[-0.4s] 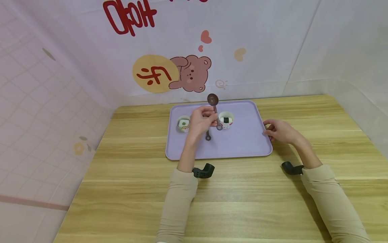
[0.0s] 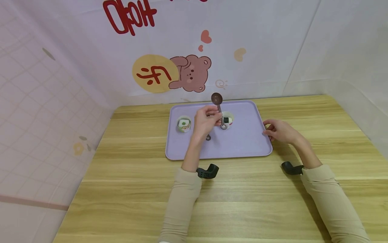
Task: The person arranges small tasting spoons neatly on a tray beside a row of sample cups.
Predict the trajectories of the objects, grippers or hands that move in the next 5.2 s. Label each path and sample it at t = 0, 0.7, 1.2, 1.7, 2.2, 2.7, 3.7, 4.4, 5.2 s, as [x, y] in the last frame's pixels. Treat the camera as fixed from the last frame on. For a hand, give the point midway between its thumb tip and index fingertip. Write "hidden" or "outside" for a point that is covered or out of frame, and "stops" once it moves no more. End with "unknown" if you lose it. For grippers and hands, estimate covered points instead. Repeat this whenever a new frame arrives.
brown plastic tasting spoon: [219, 109] [226, 109] [230, 110] [234, 112] [240, 113] [243, 114] [246, 115] [248, 117] [249, 120]
left hand: [221, 112] [229, 112] [232, 113] [237, 114] [242, 116] [246, 117] [249, 119] [250, 120] [251, 123]

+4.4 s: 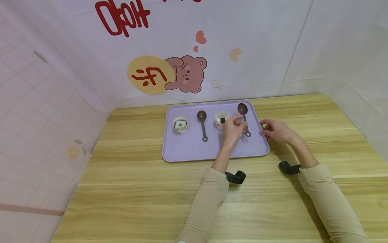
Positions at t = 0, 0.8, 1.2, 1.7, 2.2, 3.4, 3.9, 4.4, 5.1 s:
left hand: [247, 120] [248, 123] [248, 123] [247, 122] [247, 122] [251, 118] [254, 117] [253, 117] [251, 116]

